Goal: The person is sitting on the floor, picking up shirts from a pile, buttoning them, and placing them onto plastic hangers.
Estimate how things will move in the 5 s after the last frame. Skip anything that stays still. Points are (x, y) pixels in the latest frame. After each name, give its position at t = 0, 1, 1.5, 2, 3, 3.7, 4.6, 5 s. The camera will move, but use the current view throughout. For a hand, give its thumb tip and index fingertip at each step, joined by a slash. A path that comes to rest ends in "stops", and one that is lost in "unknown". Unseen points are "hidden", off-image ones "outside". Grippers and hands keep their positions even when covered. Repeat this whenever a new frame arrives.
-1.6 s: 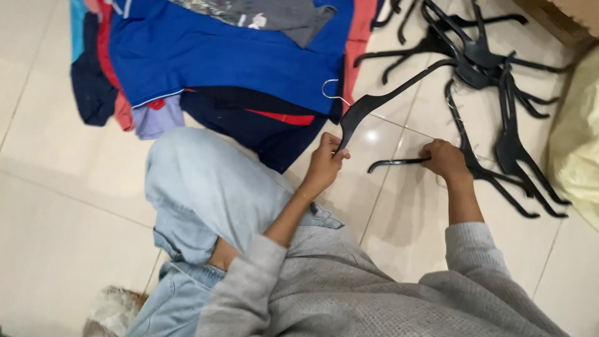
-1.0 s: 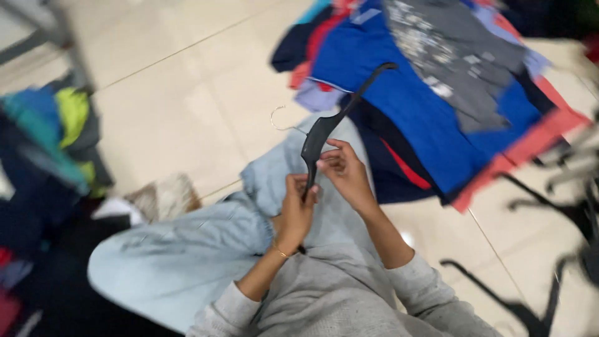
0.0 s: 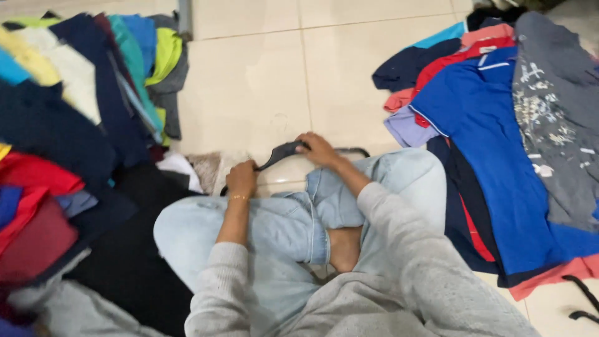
grey printed polo shirt: (557, 117) (557, 117) (557, 117) (574, 117) (518, 155) (550, 217) (337, 129) (285, 47)
left hand: (257, 173)/(256, 169) (417, 175)/(431, 176) (526, 225)/(543, 230) (506, 187)/(507, 188) (481, 178)/(486, 186) (491, 122)/(487, 125) (101, 128)/(72, 131) (99, 60)/(101, 54)
right hand: (295, 148)/(295, 141) (481, 162)/(480, 158) (568, 199)/(597, 208) (584, 196)/(581, 200) outside outside (531, 71)/(531, 41) unknown

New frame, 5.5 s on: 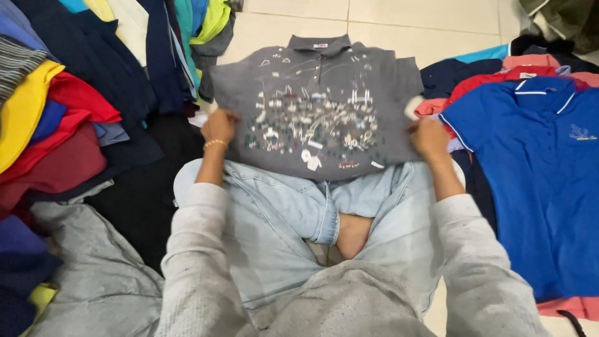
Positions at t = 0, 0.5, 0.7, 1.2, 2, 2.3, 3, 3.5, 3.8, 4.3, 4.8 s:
left hand: (230, 119)/(240, 119) (273, 148)/(271, 121) (271, 158)/(269, 133) (272, 161)/(270, 132) (315, 99)/(315, 88) (317, 82)/(315, 82) (317, 81)/(314, 85) (314, 79)/(314, 85) (313, 82)/(313, 87) stops
right hand: (416, 134)/(408, 130) (367, 159)/(363, 135) (370, 162)/(364, 138) (372, 163)/(366, 138) (329, 95)/(326, 86) (320, 87)/(320, 84) (321, 83)/(323, 83) (314, 87)/(313, 84) (315, 84)/(316, 79) (318, 80)/(321, 78) (317, 83)/(319, 82)

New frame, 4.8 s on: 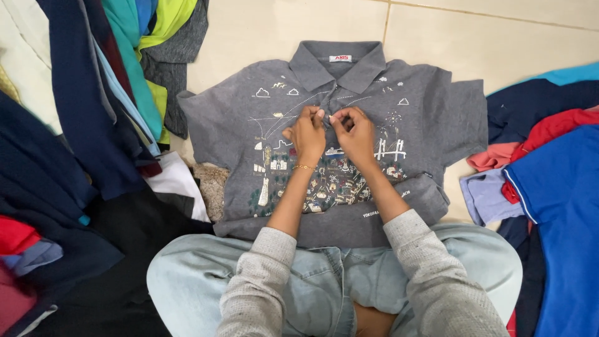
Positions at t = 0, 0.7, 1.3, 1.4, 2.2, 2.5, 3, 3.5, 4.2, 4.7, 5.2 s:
left hand: (321, 111)/(321, 114) (337, 116)/(335, 114) (333, 106)/(330, 110) (333, 107)/(331, 110) (327, 105)/(328, 110) (321, 101)/(322, 107) (270, 82)/(257, 61) (277, 65)/(269, 43) (218, 146)/(197, 114) (278, 238)/(275, 210) (327, 263)/(326, 245)
right hand: (331, 119)/(334, 118) (340, 102)/(340, 103) (341, 104)/(341, 104) (342, 103)/(342, 103) (331, 115)/(336, 108) (343, 100)/(344, 105) (395, 87)/(402, 65) (475, 95)/(476, 76) (515, 116)/(551, 104) (427, 213)/(421, 191) (382, 261)/(384, 251)

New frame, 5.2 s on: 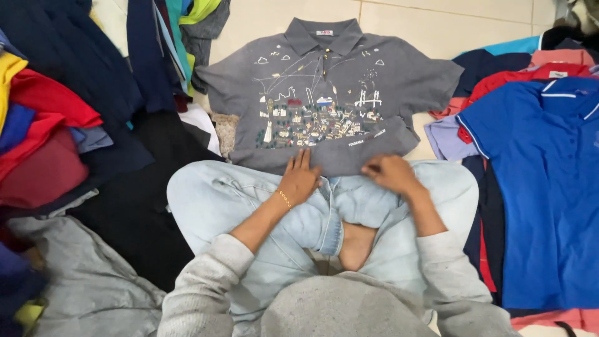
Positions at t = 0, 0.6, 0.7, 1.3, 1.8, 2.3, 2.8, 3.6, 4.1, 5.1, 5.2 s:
black plastic hanger: hidden hidden hidden (325, 136) (396, 162) (406, 157) (423, 71) (390, 59) (314, 48) (297, 48) (297, 49)
grey printed polo shirt: (323, 105) (321, 106) (321, 106) (322, 95) (323, 103) (323, 103) (323, 103) (325, 102) (322, 92) (328, 103) (325, 104)
left hand: (319, 184)/(318, 171) (319, 172)/(324, 155) (318, 160)/(326, 141) (297, 145)/(315, 118) (301, 156)/(306, 164) (312, 146)/(313, 156) (313, 100)/(315, 93) (296, 50)/(291, 27) (318, 31)/(313, 13) (278, 39)/(272, 43) (276, 40)/(272, 44)
right hand: (362, 171)/(365, 169) (348, 183)/(346, 183) (343, 178)/(337, 173) (342, 149)/(345, 142) (389, 168)/(393, 169) (422, 179)/(432, 170) (432, 85)/(445, 86) (396, 61)/(409, 63) (322, 46)/(328, 49) (371, 62)/(369, 55) (373, 67)/(368, 58)

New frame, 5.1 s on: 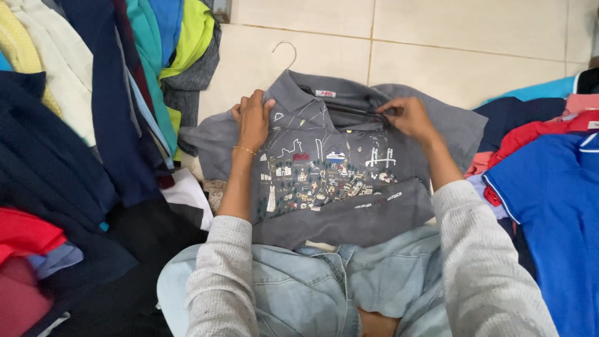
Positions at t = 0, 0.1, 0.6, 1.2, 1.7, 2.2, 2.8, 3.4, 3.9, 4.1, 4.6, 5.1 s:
black plastic hanger: (295, 96) (295, 97) (293, 97) (338, 92) (318, 57) (328, 86) stops
grey printed polo shirt: (332, 164) (330, 165) (329, 163) (329, 160) (327, 152) (329, 156) (331, 160) (330, 179) (334, 210) (331, 208) (334, 184) (334, 181)
left hand: (273, 100)/(267, 101) (272, 100)/(267, 101) (270, 99)/(265, 100) (296, 103)/(288, 99) (258, 104)/(238, 81) (246, 172)/(226, 168) (257, 215)/(236, 209) (253, 190)/(245, 190) (223, 237)/(237, 228) (241, 212)/(228, 201) (301, 193)/(304, 183) (332, 154)/(322, 145)
right hand: (381, 118)/(379, 110) (384, 125)/(378, 115) (368, 121)/(370, 112) (324, 54)/(322, 69) (326, 11)/(323, 12) (426, 165)/(427, 158) (433, 194)/(435, 186) (422, 194)/(428, 194) (457, 221)/(439, 208) (435, 231)/(418, 198) (386, 183)/(380, 182) (334, 150)/(335, 148)

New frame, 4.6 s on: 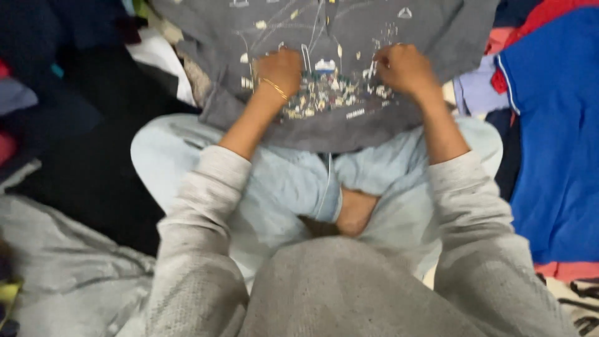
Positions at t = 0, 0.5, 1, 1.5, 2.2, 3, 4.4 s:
left hand: (288, 76)/(292, 67) (326, 29)/(315, 16) (318, 28)/(317, 25) (317, 26)/(316, 20) (328, 20)/(327, 11) (327, 24)/(323, 19) (320, 21)/(315, 13)
right hand: (384, 65)/(377, 65) (328, 22)/(330, 21) (328, 17)/(326, 18) (327, 15)/(328, 17) (325, 15)/(327, 17) (331, 18)/(329, 23) (334, 12)/(335, 7)

